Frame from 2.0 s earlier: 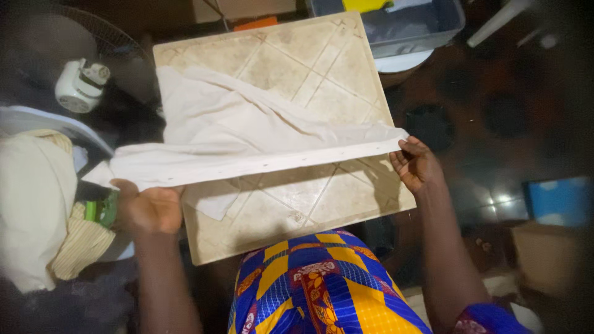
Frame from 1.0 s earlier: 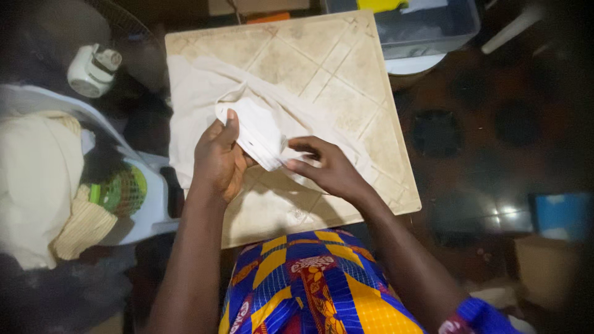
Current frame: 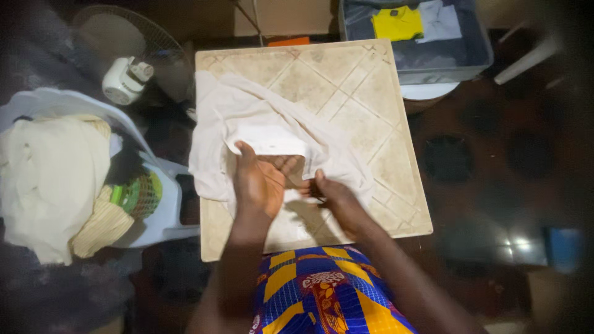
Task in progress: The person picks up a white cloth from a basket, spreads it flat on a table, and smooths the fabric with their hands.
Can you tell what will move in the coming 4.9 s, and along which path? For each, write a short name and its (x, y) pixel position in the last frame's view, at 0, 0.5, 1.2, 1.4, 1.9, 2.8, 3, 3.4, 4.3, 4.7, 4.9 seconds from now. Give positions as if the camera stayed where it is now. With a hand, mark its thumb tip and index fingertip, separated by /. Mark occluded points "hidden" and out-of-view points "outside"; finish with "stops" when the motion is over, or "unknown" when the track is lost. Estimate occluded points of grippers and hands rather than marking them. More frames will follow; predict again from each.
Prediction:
left hand: (236, 141)/(266, 129) (275, 154)/(282, 146) (294, 154)/(312, 154) (285, 152)/(303, 148) (260, 158)/(281, 151) (310, 165)/(321, 176) (297, 166)/(309, 167) (271, 159)/(284, 151) (308, 161)/(325, 164) (294, 163)/(310, 164) (291, 163)/(308, 164)
right hand: (323, 171)/(312, 182) (316, 150)/(307, 152) (324, 156)/(311, 166) (335, 152)/(319, 158) (356, 145)/(351, 148) (341, 157)/(337, 160) (359, 153)/(355, 154) (355, 146)/(345, 151) (338, 159)/(330, 162) (356, 153)/(350, 156) (359, 153)/(356, 155)

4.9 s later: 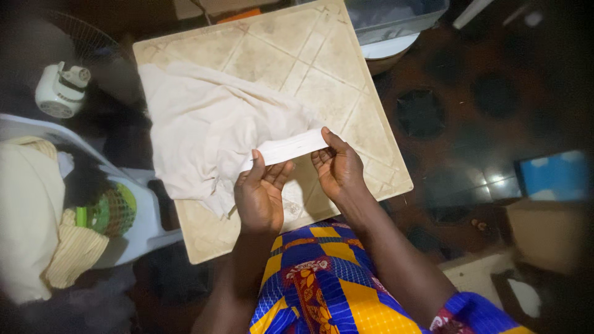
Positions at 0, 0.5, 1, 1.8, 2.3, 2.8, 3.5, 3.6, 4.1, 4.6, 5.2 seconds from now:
left hand: (254, 153)/(274, 151) (223, 155)/(248, 146) (276, 145)/(297, 151) (234, 150)/(256, 150) (208, 158)/(231, 150) (285, 156)/(299, 163) (267, 152)/(279, 158) (258, 150)/(271, 152) (224, 147)/(241, 145) (205, 150)/(221, 145) (229, 146)/(251, 140)
right hand: (327, 130)/(325, 133) (330, 125)/(324, 128) (305, 138)/(294, 145) (347, 120)/(342, 123) (345, 125)/(340, 125) (297, 154)/(293, 154) (316, 160)/(316, 159) (322, 158)/(322, 157) (369, 143)/(368, 140) (410, 136)/(410, 136) (334, 157)/(315, 170)

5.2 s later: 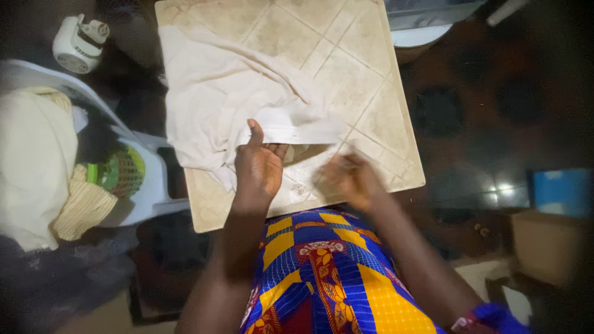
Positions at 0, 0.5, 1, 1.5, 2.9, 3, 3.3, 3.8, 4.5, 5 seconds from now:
white button-up shirt: (237, 105) (242, 102) (242, 104) (246, 98) (263, 102) (258, 100) (243, 101) (241, 105) (248, 102) (251, 102)
left hand: (250, 122)/(271, 119) (259, 125)/(279, 122) (259, 124)/(278, 126) (234, 124)/(249, 123) (188, 132)/(203, 126) (203, 128)/(218, 120) (248, 117)/(267, 112) (273, 120)/(290, 118) (241, 116)/(259, 114) (214, 119)/(231, 111)
right hand: (353, 145)/(332, 157) (298, 124)/(282, 134) (332, 116)/(316, 118) (351, 109)/(335, 108) (432, 104)/(391, 93) (429, 110)/(381, 98) (313, 143)/(274, 159) (315, 117)/(298, 130) (393, 101)/(373, 109) (410, 103)/(392, 107)

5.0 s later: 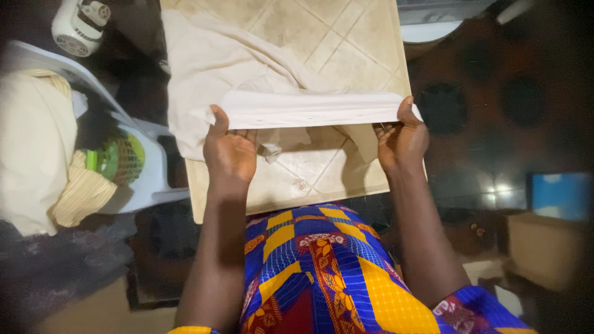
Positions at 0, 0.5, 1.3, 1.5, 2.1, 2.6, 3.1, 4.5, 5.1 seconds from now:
white button-up shirt: (251, 93) (255, 90) (240, 99) (237, 99) (265, 117) (283, 83) (239, 86) (283, 124) (292, 125)
left hand: (212, 109)/(230, 102) (215, 108)/(241, 105) (298, 166)/(270, 132) (281, 156)/(266, 133) (230, 66)/(277, 67) (182, 16)/outside (6, 59)/(42, 37) (167, 116)/(215, 102) (203, 125)/(233, 103)
right hand: (412, 100)/(393, 103) (402, 118)/(401, 115) (317, 141)/(322, 146) (327, 130)/(326, 130) (327, 83)/(358, 67) (356, 61)/(361, 33) (409, 95)/(410, 80) (364, 116)/(360, 103) (396, 131)/(406, 120)

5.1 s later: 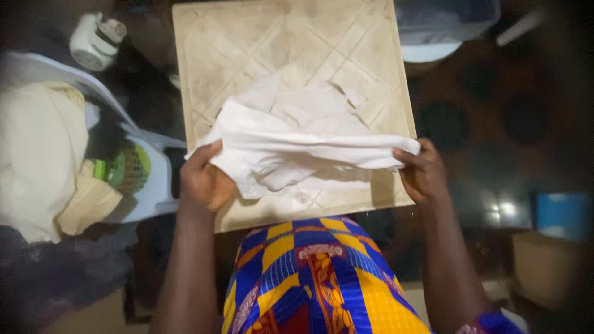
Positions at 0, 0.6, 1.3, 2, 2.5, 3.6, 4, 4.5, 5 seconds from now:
white button-up shirt: (297, 141) (293, 140) (275, 140) (274, 147) (280, 149) (292, 137) (289, 135) (289, 137) (285, 140)
left hand: (212, 140)/(241, 119) (226, 144)/(240, 119) (229, 145)/(256, 112) (204, 107)/(225, 118) (217, 142)/(229, 140) (277, 164)/(286, 183) (276, 159)/(278, 164) (234, 139)/(249, 129) (213, 143)/(224, 136)
right hand: (398, 150)/(408, 139) (393, 157)/(400, 119) (319, 157)/(320, 133) (319, 152)/(324, 148) (349, 130)/(351, 124) (302, 170)/(307, 168) (302, 179)/(315, 173) (306, 165)/(297, 174) (317, 162)/(323, 152)

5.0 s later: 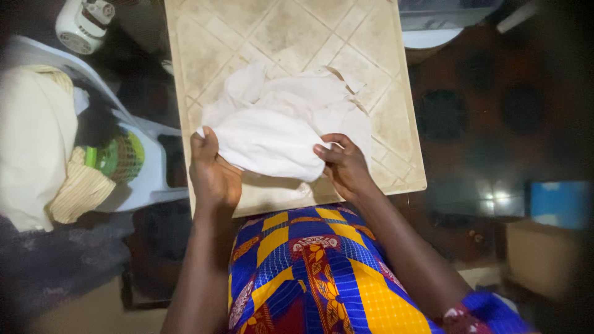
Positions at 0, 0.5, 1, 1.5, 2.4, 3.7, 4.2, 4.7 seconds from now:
white button-up shirt: (283, 126) (285, 122) (290, 124) (287, 126) (259, 159) (272, 139) (284, 121) (290, 126)
left hand: (209, 130)/(220, 122) (266, 147)/(269, 137) (282, 153)/(274, 154) (254, 149)/(262, 147) (153, 94)/(173, 107) (219, 114)/(204, 110) (178, 71)/(180, 59) (188, 90)/(192, 82)
right hand: (317, 149)/(323, 139) (307, 161)/(307, 161) (302, 161)/(310, 164) (289, 187)/(291, 182) (282, 139)/(274, 118) (353, 69)/(353, 65) (353, 103)/(363, 107) (393, 99)/(397, 79)

